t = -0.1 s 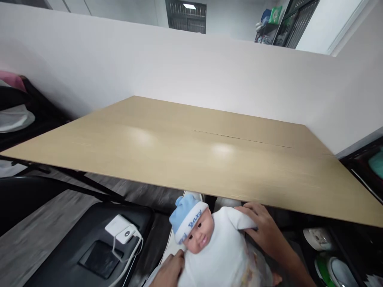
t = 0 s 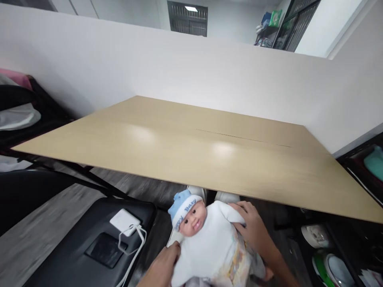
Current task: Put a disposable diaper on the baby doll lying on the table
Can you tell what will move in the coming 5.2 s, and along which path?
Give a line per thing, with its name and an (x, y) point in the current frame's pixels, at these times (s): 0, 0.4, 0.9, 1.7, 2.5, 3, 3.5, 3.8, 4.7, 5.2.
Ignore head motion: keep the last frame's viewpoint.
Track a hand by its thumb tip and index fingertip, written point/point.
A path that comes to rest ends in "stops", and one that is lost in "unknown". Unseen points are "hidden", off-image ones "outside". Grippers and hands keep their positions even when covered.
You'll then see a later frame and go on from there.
baby doll in white outfit: (215, 250) (211, 245) (214, 243) (214, 244) (212, 239) (207, 243) stops
white disposable diaper: (241, 265) (241, 265) (233, 263) (251, 261) (249, 266) (240, 237) (234, 215) (232, 214) (232, 218) (238, 214)
left hand: (179, 281)/(182, 263) (183, 273)/(187, 241) (230, 255)/(230, 243) (238, 257)/(241, 236) (248, 259)/(245, 237) (244, 260)/(240, 239) (243, 280)/(241, 254) stops
right hand: (236, 219)/(227, 206) (227, 220)/(223, 211) (232, 231)/(230, 233) (240, 248)/(247, 264) (241, 263)/(241, 260) unknown

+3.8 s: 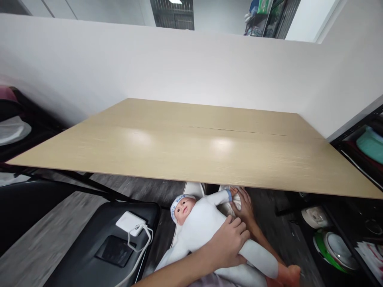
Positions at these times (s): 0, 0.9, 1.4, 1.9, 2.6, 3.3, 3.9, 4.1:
baby doll in white outfit: (212, 234) (211, 234) (212, 233) (211, 233) (208, 234) (238, 206) (232, 186) (229, 178)
left hand: (247, 261)/(244, 239) (246, 262)/(245, 239) (246, 260)/(244, 240) (245, 258)/(243, 240) (243, 261)/(244, 240) (204, 195)/(202, 179) (206, 173)/(205, 164) (203, 167)/(200, 157)
right hand: (232, 201)/(236, 190) (234, 193)/(234, 186) (247, 193)/(244, 197) (257, 194)/(254, 197) (212, 205)/(207, 201) (250, 174)/(245, 167) (256, 173)/(252, 169) (253, 165)/(252, 162)

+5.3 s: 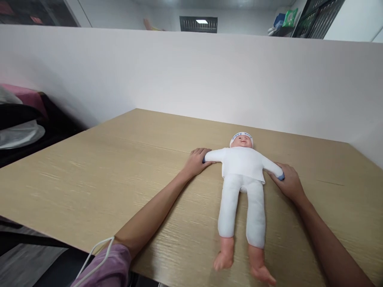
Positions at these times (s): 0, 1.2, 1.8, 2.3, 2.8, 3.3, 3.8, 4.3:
left hand: (215, 162)/(212, 152) outside outside outside outside outside (213, 279)/(226, 263) (235, 234)/(266, 238)
right hand: (269, 172)/(271, 165) outside outside outside outside outside/(231, 279) outside/(226, 274) outside/(226, 281)

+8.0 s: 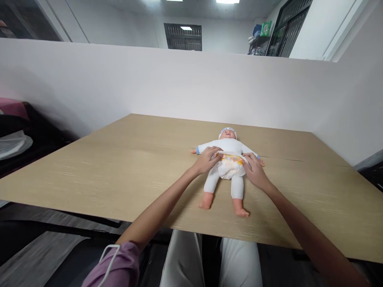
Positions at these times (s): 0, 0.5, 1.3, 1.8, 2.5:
white disposable diaper: (230, 166) (226, 167) (226, 172) (225, 172) (225, 168)
left hand: (223, 155)/(223, 156) (221, 152)/(219, 159) (243, 166)/(238, 158) (239, 168)/(238, 155) (205, 163)/(204, 160)
right hand: (243, 161)/(239, 161) (237, 155)/(234, 159) (248, 168)/(255, 175) (234, 155)/(237, 161) (239, 173)/(235, 161)

